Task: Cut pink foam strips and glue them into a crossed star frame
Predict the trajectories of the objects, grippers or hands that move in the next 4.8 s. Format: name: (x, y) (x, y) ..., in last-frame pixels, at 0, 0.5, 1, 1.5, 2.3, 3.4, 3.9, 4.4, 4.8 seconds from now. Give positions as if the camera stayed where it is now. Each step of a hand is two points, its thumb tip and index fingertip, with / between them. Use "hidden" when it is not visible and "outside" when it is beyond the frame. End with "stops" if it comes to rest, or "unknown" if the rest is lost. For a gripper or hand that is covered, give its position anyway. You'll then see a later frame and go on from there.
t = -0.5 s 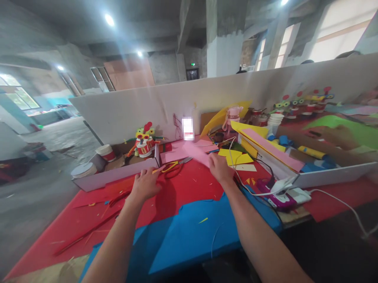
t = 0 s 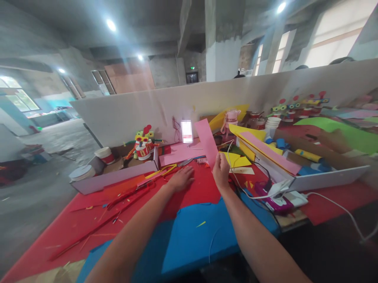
wide pink foam strip: (208, 143) (189, 158) (186, 189) stops
right hand: (219, 155)/(213, 161) (204, 162)/(203, 170) (194, 183)/(195, 186) (193, 182)/(193, 184) (198, 190)/(199, 191) (195, 187)/(197, 186) (195, 187)/(197, 185) (194, 186)/(195, 186) (196, 187)/(196, 188)

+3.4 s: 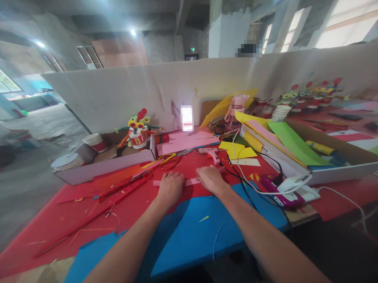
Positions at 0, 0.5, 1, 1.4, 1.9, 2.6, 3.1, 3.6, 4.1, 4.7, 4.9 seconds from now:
left hand: (182, 180)/(182, 183) (181, 181)/(182, 183) (182, 181)/(183, 183) (182, 181)/(183, 183) (180, 182)/(182, 182) (188, 182)/(191, 183) (194, 185)/(196, 185) (193, 187)/(199, 185) (192, 189)/(198, 186) (189, 185)/(191, 188) (189, 186)/(189, 188)
right hand: (197, 178)/(198, 176) (196, 178)/(198, 176) (195, 178)/(196, 177) (197, 178)/(197, 179) (197, 177)/(197, 178) (197, 176)/(197, 177) (216, 173)/(215, 171) (218, 171)/(217, 168) (199, 200)/(199, 180) (209, 180)/(210, 176) (193, 161)/(191, 167)

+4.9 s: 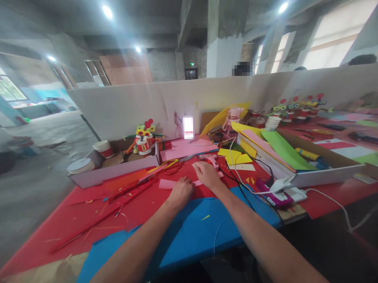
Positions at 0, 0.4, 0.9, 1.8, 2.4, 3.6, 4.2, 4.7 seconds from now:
left hand: (191, 189)/(191, 191) (197, 188)/(195, 190) (178, 178)/(179, 174) (171, 185)/(168, 189) (170, 186)/(169, 189) (171, 182)/(168, 186) (180, 179)/(181, 175) (191, 198)/(187, 180)
right hand: (195, 166)/(193, 171) (194, 170)/(192, 176) (187, 184)/(182, 176) (188, 181)/(188, 184) (191, 182)/(189, 184) (192, 184)/(184, 185) (185, 198)/(182, 183) (188, 197)/(184, 183)

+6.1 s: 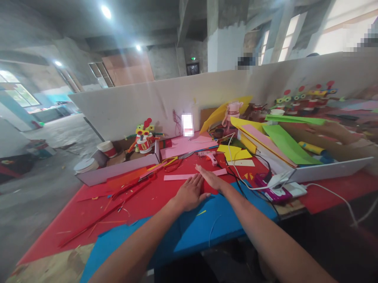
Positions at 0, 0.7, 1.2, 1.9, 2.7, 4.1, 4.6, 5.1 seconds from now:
wide pink foam strip: (195, 176) (194, 176) (193, 155) (190, 171) (181, 166) (198, 157) (206, 152) (206, 151)
left hand: (210, 195)/(204, 178) (182, 180)/(186, 179) (183, 170)/(184, 173) (191, 173)/(188, 185) (185, 167)/(184, 177) (184, 168)/(186, 177) (185, 166)/(184, 173) (182, 165)/(182, 171)
right hand: (198, 168)/(194, 165) (197, 168)/(192, 166) (187, 164)/(186, 175) (196, 154)/(187, 161) (200, 151)/(195, 159) unknown

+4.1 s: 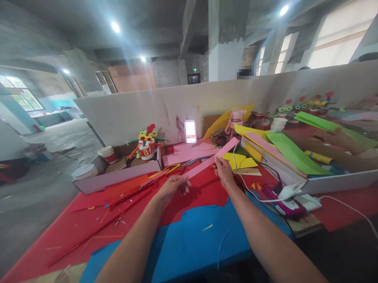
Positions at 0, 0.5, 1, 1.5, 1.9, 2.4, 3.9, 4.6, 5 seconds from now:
wide pink foam strip: (204, 165) (212, 159) (211, 159) (209, 158) (203, 158) (205, 162) (209, 162) (212, 185) (211, 187)
left hand: (189, 176)/(190, 186) (190, 174)/(189, 182) (187, 173)/(186, 180) (190, 177)/(189, 179) (192, 182)/(189, 186) (196, 180)/(191, 186) (193, 178)/(191, 184) (186, 177)/(185, 183) (184, 182)/(180, 186)

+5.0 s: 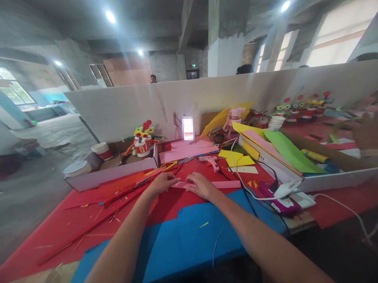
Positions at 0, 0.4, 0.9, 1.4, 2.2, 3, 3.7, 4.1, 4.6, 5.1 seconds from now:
left hand: (181, 180)/(177, 184) (177, 188)/(179, 187) (179, 186)/(178, 189) (178, 186)/(178, 187) (179, 186)/(178, 187) (169, 180)/(177, 182) (167, 199)/(175, 191) (166, 199)/(177, 188) (175, 198)/(176, 189) (177, 199)/(177, 190)
right hand: (186, 190)/(187, 185) (186, 190)/(186, 186) (186, 188)/(187, 187) (186, 187)/(188, 187) (187, 190)/(178, 190) (188, 194)/(180, 191) (188, 195)/(181, 192) (187, 193)/(181, 192) (195, 194)/(190, 195) unknown

